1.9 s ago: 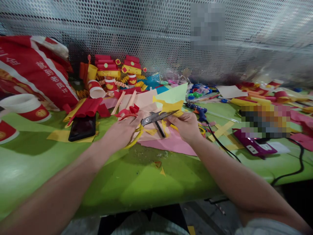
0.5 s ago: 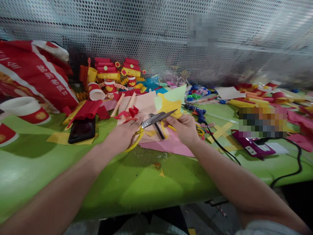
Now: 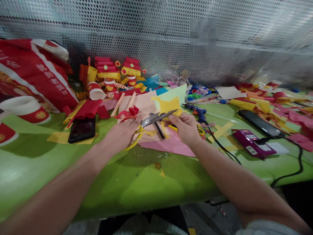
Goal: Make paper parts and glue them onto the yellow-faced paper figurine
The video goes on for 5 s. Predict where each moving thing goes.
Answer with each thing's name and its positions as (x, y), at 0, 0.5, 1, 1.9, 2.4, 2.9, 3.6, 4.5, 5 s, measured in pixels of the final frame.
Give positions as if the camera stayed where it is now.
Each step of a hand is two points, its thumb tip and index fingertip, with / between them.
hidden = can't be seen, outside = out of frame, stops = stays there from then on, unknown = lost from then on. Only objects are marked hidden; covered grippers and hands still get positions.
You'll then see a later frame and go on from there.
yellow paper cutout: (169, 107) (168, 107) (168, 109) (166, 110) (163, 114) (163, 115) stops

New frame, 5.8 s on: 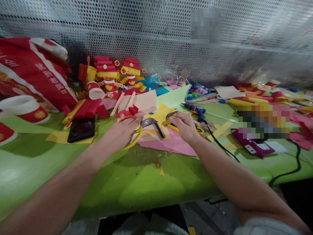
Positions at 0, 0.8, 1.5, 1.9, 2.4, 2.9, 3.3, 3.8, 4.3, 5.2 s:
yellow paper cutout: (161, 114) (164, 108) (167, 116) (165, 114) (164, 111) (163, 110) (163, 109) (163, 110) stops
left hand: (131, 129)/(141, 117) (133, 130)/(143, 116) (132, 130)/(143, 117) (134, 131)/(143, 117) (136, 132)/(144, 118) (136, 131)/(143, 120) (136, 132)/(144, 120) (136, 132)/(144, 120) (136, 132)/(143, 121) (132, 133)/(142, 124)
right hand: (168, 117)/(165, 123) (168, 117)/(167, 124) (169, 119)/(167, 124) (168, 120)/(167, 127) (167, 119)/(167, 127) (166, 119)/(166, 127) (167, 119)/(166, 127) (167, 119)/(166, 126) (167, 120)/(167, 127) (168, 121)/(171, 128)

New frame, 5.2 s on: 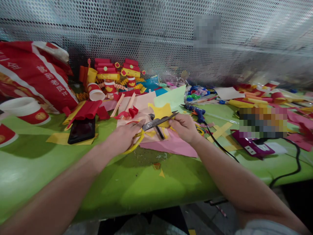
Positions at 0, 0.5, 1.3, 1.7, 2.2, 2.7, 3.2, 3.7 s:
scissors with red and yellow handles: (146, 126) (145, 126) (144, 122) (145, 123) (145, 122) (139, 118) (144, 123) (140, 117)
yellow paper cutout: (161, 113) (161, 114) (155, 132) (151, 131) (151, 129) (148, 126) (149, 133) (151, 126)
left hand: (132, 134)/(142, 125) (132, 134)/(141, 123) (155, 135)/(152, 124) (152, 135)/(151, 126) (148, 134)/(148, 124) (149, 131)/(145, 131) (148, 140)/(149, 130) (151, 130)/(146, 120)
right hand: (168, 122)/(171, 129) (169, 122)/(173, 130) (155, 129)/(159, 136) (152, 129)/(156, 133) (152, 129)/(155, 129) (155, 131)/(147, 131) (149, 133)/(149, 132) (153, 124)/(157, 125)

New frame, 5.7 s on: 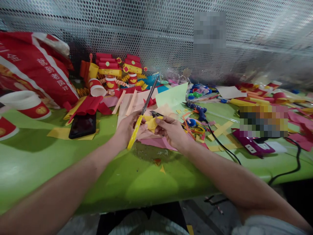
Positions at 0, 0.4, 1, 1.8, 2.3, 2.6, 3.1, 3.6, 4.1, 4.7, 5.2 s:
scissors with red and yellow handles: (142, 113) (145, 116) (148, 118) (150, 121) (150, 122) (149, 122) (149, 122) (149, 121) (147, 121) (135, 116) (134, 122)
yellow paper cutout: (152, 123) (157, 125) (166, 118) (167, 120) (166, 121) (166, 122) (166, 122) (166, 122) (166, 119) (168, 118) (161, 123)
left hand: (148, 128)/(145, 115) (154, 132)/(151, 117) (142, 132)/(147, 118) (141, 132)/(146, 114) (142, 132)/(147, 115) (142, 133)/(146, 115) (140, 132)/(145, 116) (138, 132)/(145, 115) (134, 131)/(143, 115) (127, 126)/(132, 116) (132, 130)/(132, 123)
right hand: (154, 120)/(157, 122) (151, 127)/(150, 124) (164, 114)/(169, 115) (165, 114)/(166, 113) (164, 115)/(164, 114) (164, 115)/(163, 115) (164, 116)/(164, 114) (164, 116)/(165, 115) (162, 117)/(164, 116) (162, 114)/(162, 112) (156, 120)/(160, 122)

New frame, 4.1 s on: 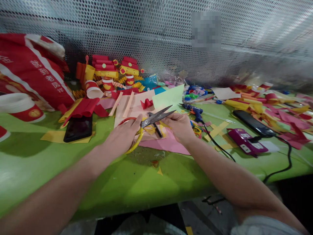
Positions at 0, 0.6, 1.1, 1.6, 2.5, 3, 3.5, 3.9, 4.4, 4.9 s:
scissors with red and yellow handles: (144, 123) (132, 118) (132, 124) (125, 133) stops
yellow paper cutout: (163, 121) (164, 120) (158, 124) (147, 133) (141, 112) (127, 104) (118, 99) (109, 95) (128, 108) (134, 119)
yellow-faced paper cup figurine with orange hat: (90, 79) (90, 79) (90, 79) (90, 79) (90, 79) (90, 84) (91, 82) (97, 66) (126, 89) (131, 92)
left hand: (131, 133)/(140, 117) (124, 128)/(129, 118) (129, 132)/(129, 125) (148, 137)/(146, 139) (131, 116)/(131, 120) (121, 108)/(123, 115) (113, 103)/(115, 112) (100, 99)/(104, 103) (124, 109)/(121, 113) (130, 117)/(128, 120)
right hand: (159, 119)/(161, 118) (159, 116)/(159, 114) (153, 122)/(158, 124) (145, 136)/(147, 137) (140, 114)/(143, 114) (102, 93)/(100, 88) (100, 94)/(101, 94) (109, 85)/(110, 86) (141, 112)/(141, 103) (141, 121)/(136, 105)

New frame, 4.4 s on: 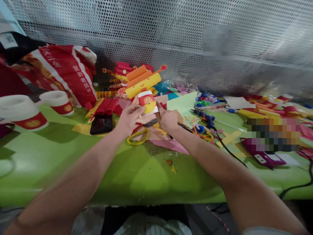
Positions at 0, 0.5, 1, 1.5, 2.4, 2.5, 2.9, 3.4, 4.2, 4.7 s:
yellow paper cutout: (149, 108) (152, 118) (147, 118) (146, 117) (146, 115) (146, 116) (146, 115) (146, 114) stops
yellow-faced paper cup figurine with orange hat: (144, 91) (149, 94) (150, 100) (147, 101) (146, 100) (146, 100) (146, 99) (146, 99) (149, 99) (148, 96)
left hand: (146, 108)/(142, 111) (148, 116)/(146, 119) (144, 117)/(141, 120) (142, 114)/(140, 116) (143, 115)/(139, 117) (142, 115)/(140, 116) (142, 114)/(139, 116) (142, 114)/(140, 112) (144, 112)/(142, 108) (146, 110)/(144, 104)
right hand: (157, 113)/(157, 105) (155, 121)/(152, 107) (150, 121)/(149, 112) (150, 118)/(153, 116) (148, 115)/(151, 117) (148, 115)/(152, 117) (148, 114)/(151, 116) (148, 113)/(152, 116) (148, 113)/(154, 109) (149, 112)/(154, 107)

